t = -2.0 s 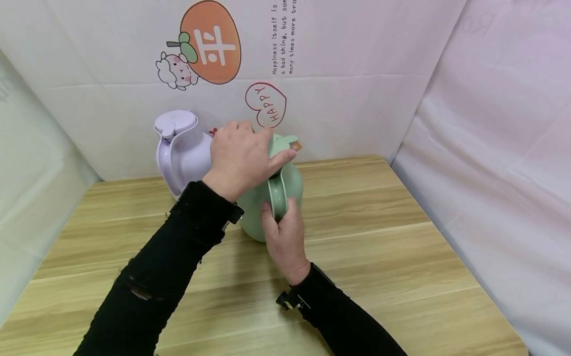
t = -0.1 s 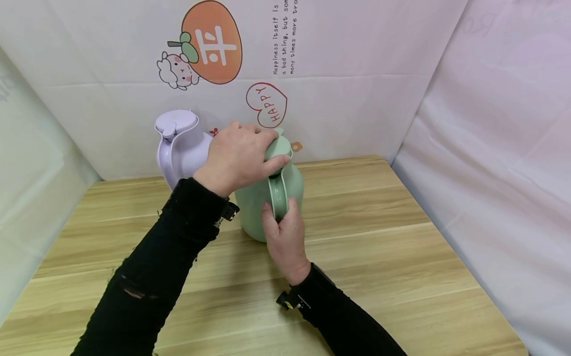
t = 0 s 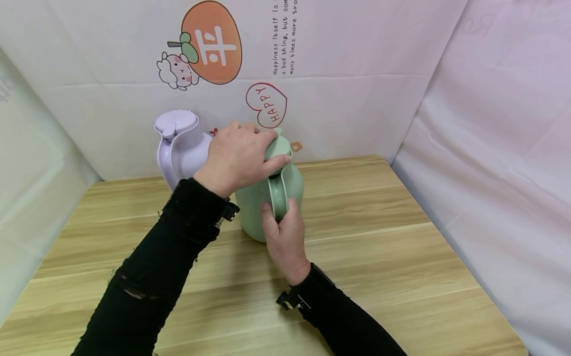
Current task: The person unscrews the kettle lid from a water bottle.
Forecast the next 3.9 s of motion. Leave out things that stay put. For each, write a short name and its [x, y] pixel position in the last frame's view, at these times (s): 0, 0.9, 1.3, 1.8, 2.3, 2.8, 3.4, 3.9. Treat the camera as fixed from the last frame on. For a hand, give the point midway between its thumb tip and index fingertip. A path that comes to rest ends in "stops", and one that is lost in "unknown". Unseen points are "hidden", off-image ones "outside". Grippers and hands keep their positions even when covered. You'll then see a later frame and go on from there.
left hand: [288, 148] [283, 152] [281, 151] [278, 154] [280, 147] [278, 153] [283, 154] [286, 150]

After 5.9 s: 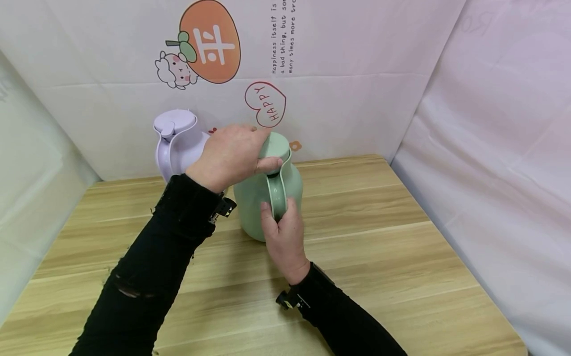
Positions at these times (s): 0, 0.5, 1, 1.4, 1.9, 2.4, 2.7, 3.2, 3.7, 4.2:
green kettle lid with white stopper: [272, 146] [273, 146] [273, 146] [272, 147] [272, 145] [273, 144] [272, 140] [268, 130] [258, 119] [233, 130]
left hand: [279, 153] [275, 157] [276, 155] [281, 148] [277, 153] [275, 154] [276, 147] [272, 121] [253, 107] [228, 125]

